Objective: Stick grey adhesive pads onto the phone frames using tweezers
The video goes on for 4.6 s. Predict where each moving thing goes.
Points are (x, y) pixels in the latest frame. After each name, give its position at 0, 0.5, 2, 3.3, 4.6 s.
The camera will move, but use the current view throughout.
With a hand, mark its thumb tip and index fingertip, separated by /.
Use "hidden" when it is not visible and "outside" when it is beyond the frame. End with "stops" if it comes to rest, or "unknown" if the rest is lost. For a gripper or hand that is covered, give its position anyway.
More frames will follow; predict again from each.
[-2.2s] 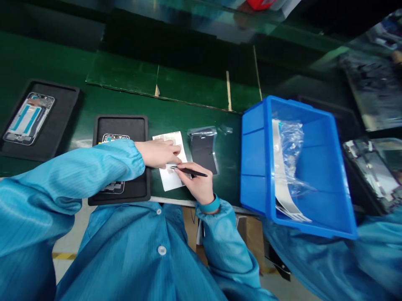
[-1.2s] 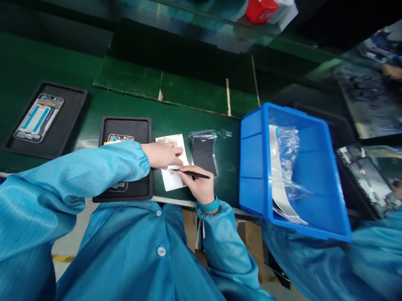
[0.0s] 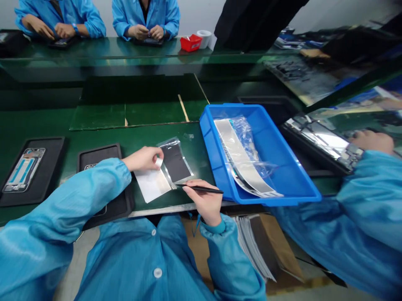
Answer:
black tweezers: (200, 188) (208, 187) (155, 180) (111, 170) (111, 170)
white backing paper strip: (165, 172) (196, 150) stops
small grey adhesive pad: (174, 185) (179, 182) (135, 182) (98, 177) (98, 176)
left hand: (160, 166)/(163, 160) (180, 148)/(179, 145) (91, 202)/(93, 191) (93, 190)/(92, 183) (93, 190)/(92, 182)
right hand: (184, 186)/(186, 185) (190, 183)/(193, 182) (139, 181)/(143, 179) (99, 173)/(100, 172) (99, 174)/(100, 173)

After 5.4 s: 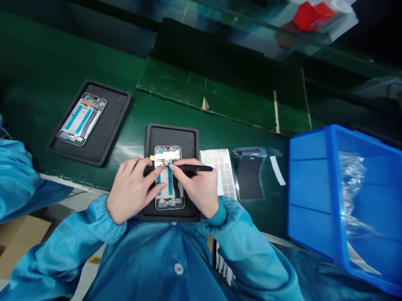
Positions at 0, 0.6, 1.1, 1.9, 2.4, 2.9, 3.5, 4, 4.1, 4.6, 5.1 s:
left hand: (162, 183)/(163, 167) (162, 182)/(161, 164) (161, 181)/(163, 165) (160, 190)/(166, 171) (161, 189)/(163, 168) (161, 188)/(166, 169) (158, 194)/(165, 173) (158, 184)/(161, 169) (157, 186)/(160, 172) (161, 189)/(163, 167) (158, 193)/(160, 168)

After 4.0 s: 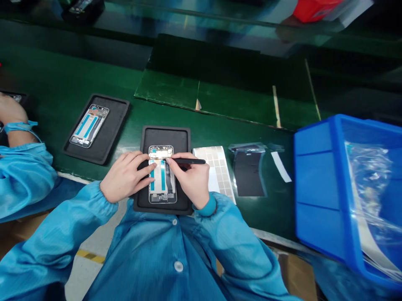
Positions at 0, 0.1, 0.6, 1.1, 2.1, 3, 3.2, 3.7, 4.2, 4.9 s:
black tweezers: (185, 161) (184, 160) (184, 160) (184, 160) (212, 187) (236, 206) (233, 208) (228, 203) (271, 207) (246, 170)
black tray with phone frame: (165, 171) (165, 171) (165, 171) (165, 171) (167, 170) (162, 167) (104, 128) (103, 137) stops
left hand: (152, 178)/(155, 165) (151, 180)/(155, 168) (155, 183)/(157, 163) (152, 186)/(155, 164) (144, 174)/(143, 158) (141, 176)/(131, 159) (91, 149)/(85, 138) (104, 159)/(100, 149) (158, 173)/(154, 159) (215, 176)/(218, 160)
right hand: (169, 159)/(170, 158) (169, 159)/(170, 158) (169, 158)/(170, 157) (170, 158)/(170, 157) (195, 178)/(194, 174) (219, 196)/(221, 193) (216, 198)/(218, 196) (209, 195)/(213, 193) (251, 197)/(257, 193) (230, 168)/(230, 166)

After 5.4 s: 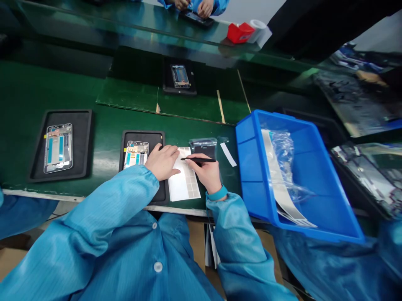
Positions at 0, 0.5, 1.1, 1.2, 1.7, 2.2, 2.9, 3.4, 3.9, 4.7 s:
black tweezers: (199, 160) (199, 159) (213, 172) (208, 180) (186, 184) (182, 179) (155, 151) stops
small grey adhesive pad: (182, 159) (181, 159) (181, 170) (175, 177) (155, 182) (155, 179) (136, 156) stops
left hand: (179, 169)/(180, 154) (179, 169)/(180, 154) (177, 177)/(177, 159) (174, 180)/(171, 170) (154, 182)/(153, 183) (140, 184)/(140, 176) (131, 170)/(129, 158) stops
right hand: (187, 159)/(188, 157) (187, 159)/(188, 157) (194, 171)/(196, 168) (187, 178)/(190, 175) (165, 183)/(169, 179) (164, 177)/(166, 176) (140, 152)/(143, 154) stops

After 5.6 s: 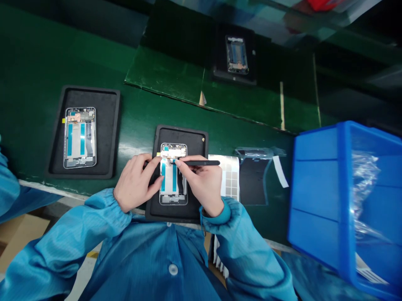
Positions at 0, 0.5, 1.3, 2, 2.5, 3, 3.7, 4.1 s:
black tweezers: (197, 162) (196, 162) (251, 214) (312, 236) (322, 239) (311, 217) (332, 195) (328, 197)
left hand: (161, 176)/(161, 159) (162, 178)/(169, 162) (163, 187)/(167, 167) (234, 177)/(235, 160) (245, 159)/(245, 140) (258, 162)/(260, 147) (274, 167)/(272, 166) (277, 169)/(272, 169)
right hand: (178, 160)/(179, 161) (179, 160)/(181, 160) (227, 204)/(229, 201) (288, 220)/(288, 216) (298, 221)/(298, 218) (292, 205)/(289, 201) (312, 184)/(313, 181) (307, 185)/(310, 182)

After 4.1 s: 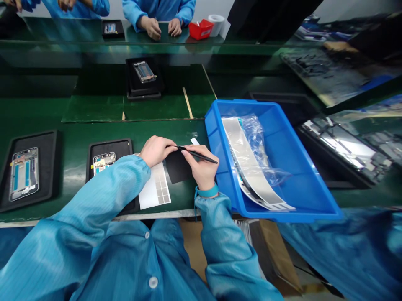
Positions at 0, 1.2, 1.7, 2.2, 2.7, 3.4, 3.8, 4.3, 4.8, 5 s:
black tweezers: (197, 154) (163, 152) (115, 152) (114, 152) (115, 153) (115, 152) (115, 153) (115, 153) (128, 151) (141, 174)
left hand: (177, 147)/(178, 149) (116, 142)/(119, 132) (96, 172)/(97, 162) (97, 172)/(98, 162) (97, 172)/(98, 162) (97, 172)/(99, 163) (97, 172)/(99, 162) (98, 173)/(103, 164) (97, 173)/(103, 163) (90, 179)/(88, 171)
right hand: (184, 151)/(186, 149) (148, 153)/(151, 153) (104, 156)/(108, 156) (103, 157)/(107, 157) (103, 157)/(107, 158) (103, 157)/(107, 157) (103, 157)/(107, 158) (104, 158)/(107, 158) (115, 153)/(121, 152) (125, 175)/(130, 173)

